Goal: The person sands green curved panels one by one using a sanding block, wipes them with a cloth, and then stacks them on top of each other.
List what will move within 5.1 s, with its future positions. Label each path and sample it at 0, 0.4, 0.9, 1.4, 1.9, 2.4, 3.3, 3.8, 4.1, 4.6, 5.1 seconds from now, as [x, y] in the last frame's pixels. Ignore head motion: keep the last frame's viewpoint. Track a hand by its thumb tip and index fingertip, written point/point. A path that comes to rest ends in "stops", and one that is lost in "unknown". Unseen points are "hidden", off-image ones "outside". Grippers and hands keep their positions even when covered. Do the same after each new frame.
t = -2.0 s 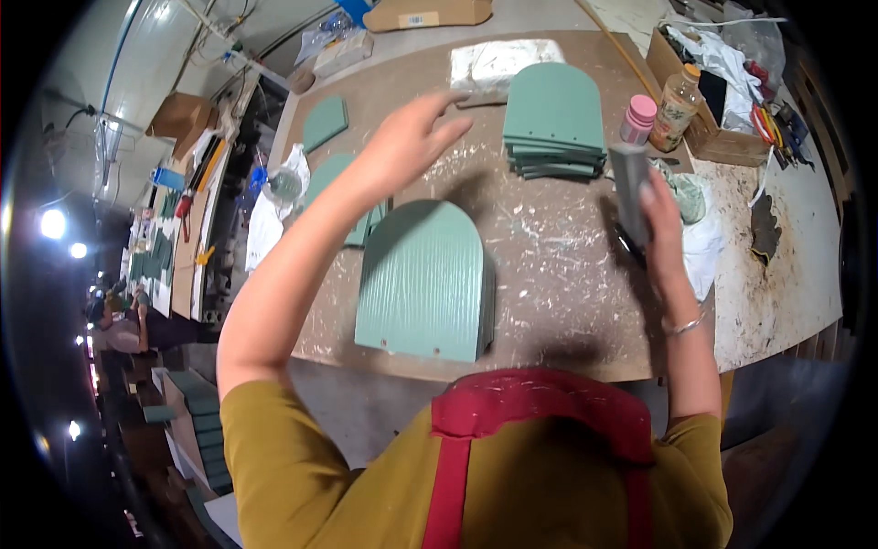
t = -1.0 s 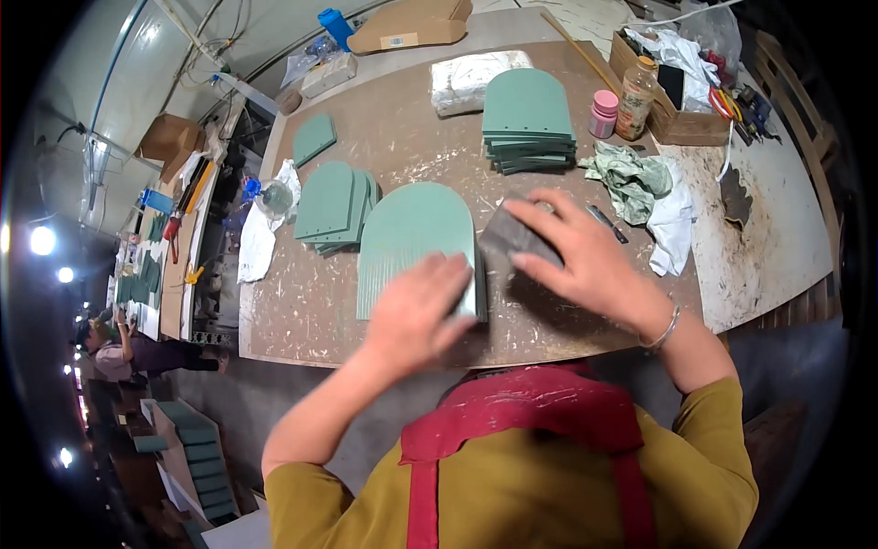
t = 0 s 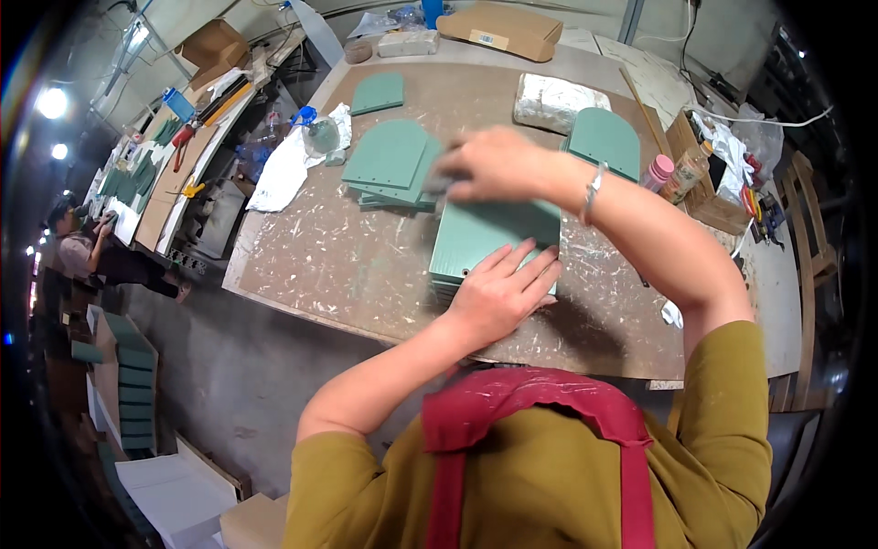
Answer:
gray sanding block: [439, 178] [496, 152] [593, 209] [596, 249] [566, 225] [567, 219] [601, 234] [581, 275] [570, 295] [638, 225] [627, 242]
bunch of green arched panels: [494, 236] [494, 236] [494, 236] [460, 236] [488, 237] [486, 232] [487, 232] [492, 232] [490, 219] [530, 266] [542, 254]
left hand: [547, 299]/[556, 264] [544, 298]/[554, 265] [516, 285]/[536, 255] [438, 213]/[410, 210] [435, 191]/[421, 202] [438, 190]/[418, 213] [509, 308]/[528, 251] [449, 213]/[415, 171] [461, 207]/[440, 176] [462, 229]/[461, 181] [523, 252]/[504, 185]
right hand: [456, 199]/[444, 176] [500, 158]/[505, 148] [594, 217]/[596, 194] [601, 248]/[592, 225] [589, 212]/[540, 198] [596, 199]/[551, 177] [625, 216]/[587, 217] [600, 270]/[559, 247] [579, 299]/[548, 251] [659, 222]/[631, 210] [649, 237]/[612, 222]

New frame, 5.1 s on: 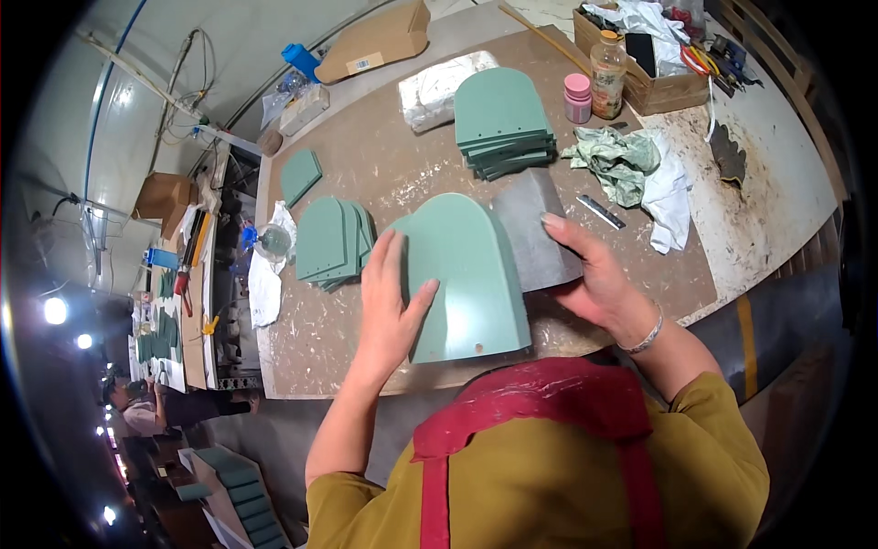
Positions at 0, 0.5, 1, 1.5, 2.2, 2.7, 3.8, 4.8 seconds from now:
gray sanding block: [532, 231] [404, 238] [473, 214] [489, 230] [510, 233] [466, 322] [468, 254] [467, 257]
bunch of green arched panels: [461, 280] [348, 280] [390, 284] [313, 277] [374, 294] [412, 289] stops
left hand: [439, 290]/[392, 237] [394, 322]/[341, 272] [426, 340]/[379, 307] [250, 312]/[262, 282] [355, 298]/[327, 272] [396, 243]/[385, 219] [407, 272]/[378, 221] [404, 271]/[388, 222]
right hand: [549, 216]/[511, 213] [388, 243]/[375, 187] [469, 209]/[449, 177] [472, 239]/[484, 181] [500, 245]/[500, 187] [491, 351]/[444, 315] [484, 283]/[448, 243] [483, 287]/[449, 243]

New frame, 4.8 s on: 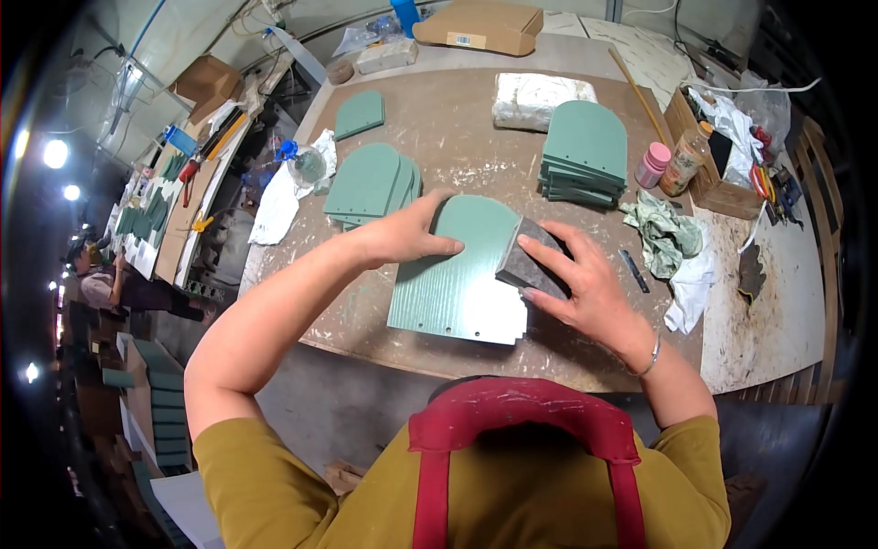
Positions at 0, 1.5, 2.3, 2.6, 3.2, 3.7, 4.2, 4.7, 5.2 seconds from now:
gray sanding block: [532, 259] [534, 260] [533, 259] [532, 259] [531, 261] [556, 252] [506, 198] [382, 302] [472, 178]
left hand: [458, 247]/[455, 195] [380, 214]/[385, 220] [454, 252]/[452, 194] [449, 240]/[453, 195] [468, 211]/[469, 199] [473, 246]/[478, 234] [495, 342]/[489, 279] [495, 342]/[496, 301] [470, 332]/[472, 299]

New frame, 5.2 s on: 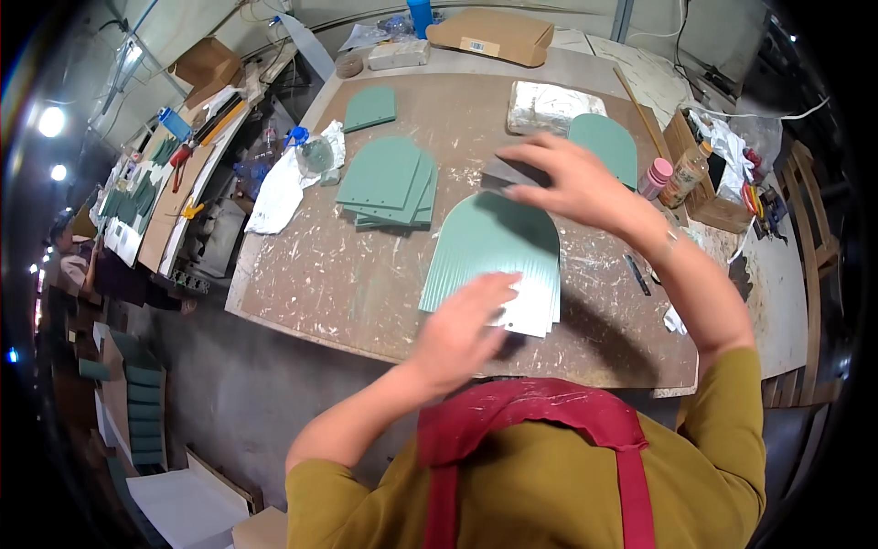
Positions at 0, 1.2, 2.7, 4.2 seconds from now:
gray sanding block: [513, 174] [475, 330] [477, 323] [601, 299]
bunch of green arched panels: [491, 262] [489, 264] [494, 253] [520, 240]
left hand: [509, 322]/[512, 290] [503, 209]/[504, 194] [486, 243]/[490, 212] [518, 276]/[561, 262]
right hand: [517, 201]/[507, 164] [491, 365]/[460, 314] [488, 358]/[465, 311] [510, 267]/[486, 262]

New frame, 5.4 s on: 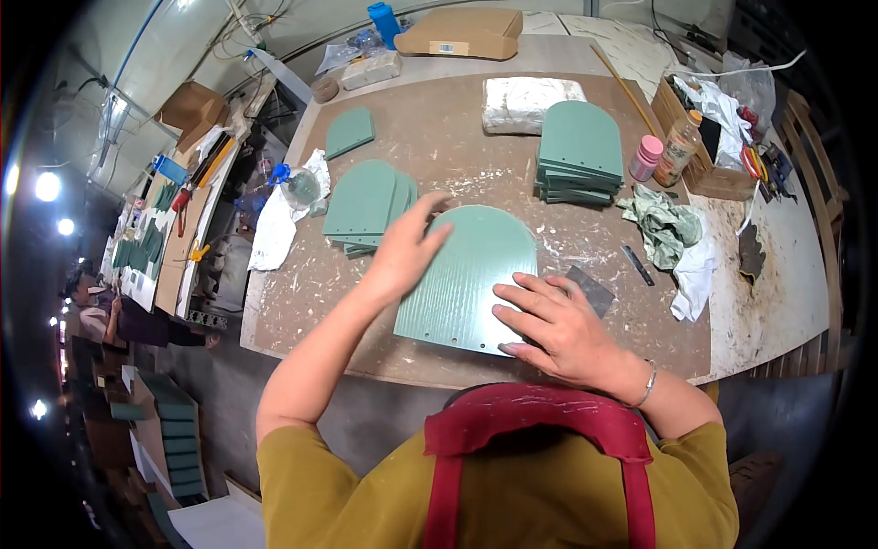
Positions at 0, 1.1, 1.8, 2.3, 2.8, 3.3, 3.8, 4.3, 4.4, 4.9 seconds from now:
crumpled green-stained cloth: [660, 225] [660, 225] [680, 203] [728, 230] [702, 249] [672, 117] [735, 154] [677, 243] [669, 247] [671, 254]
plastic bottle with orange cap: [676, 150] [676, 150] [676, 150] [676, 150] [676, 150] [676, 150] [693, 181] [637, 221] [631, 225] [626, 218]
left hand: [452, 232]/[448, 197] [483, 226]/[492, 206] [408, 155]/[408, 147] [702, 251]/[707, 242] [710, 218]/[711, 222] [642, 234]/[637, 227] [689, 238]/[685, 164] [638, 239]/[656, 194] [632, 243]/[658, 202] [620, 226]/[651, 201]
right hand: [510, 350]/[501, 311] [533, 325]/[525, 294] [703, 212]/[700, 203] [751, 245]/[749, 219] [707, 269]/[705, 234] [669, 142]/[668, 108] [745, 167]/[740, 137] [697, 245]/[681, 232] [689, 244]/[671, 231] [690, 256]/[674, 244]

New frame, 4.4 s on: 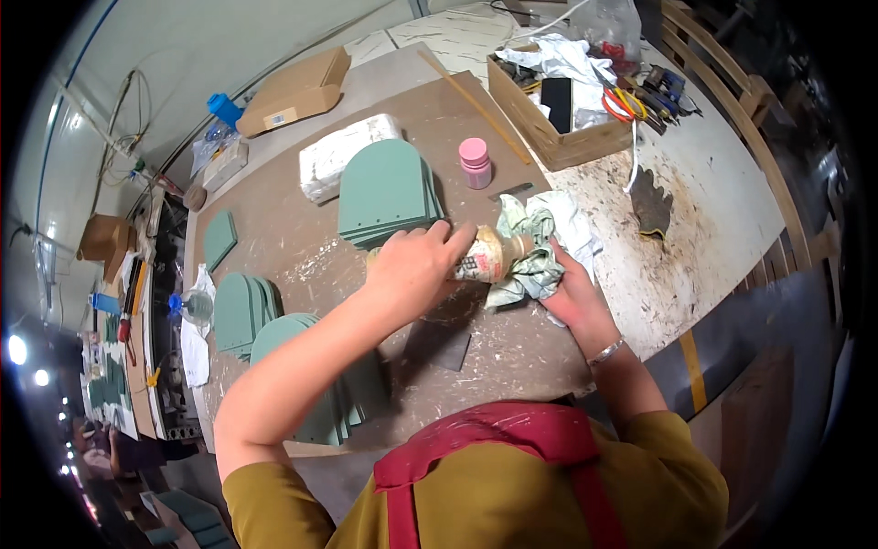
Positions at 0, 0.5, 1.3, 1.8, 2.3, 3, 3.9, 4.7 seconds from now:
bunch of green arched panels: [305, 382] [305, 382] [305, 382] [305, 382] [305, 382] [305, 382] [305, 382] [319, 356]
crumpled green-stained cloth: [527, 253] [537, 255] [573, 211] [567, 250] [251, 319] [258, 321] [282, 363] [473, 271]
plastic bottle with orange cap: [460, 257] [451, 251] [512, 185] [519, 186] stops
left hand: [454, 284]/[469, 229] [436, 271]/[463, 230] [526, 207]/[502, 162] [408, 301]/[405, 266] [371, 428]/[346, 400] [373, 420]/[349, 397] [356, 428]/[343, 410] [278, 398]/[282, 416]
right hand: [551, 239]/[527, 232] [561, 248]/[539, 241] [603, 213]/[581, 196] [586, 251]/[566, 241] [299, 313]/[260, 307] [281, 326]/[278, 322] [308, 376]/[294, 372] [472, 267]/[463, 248]

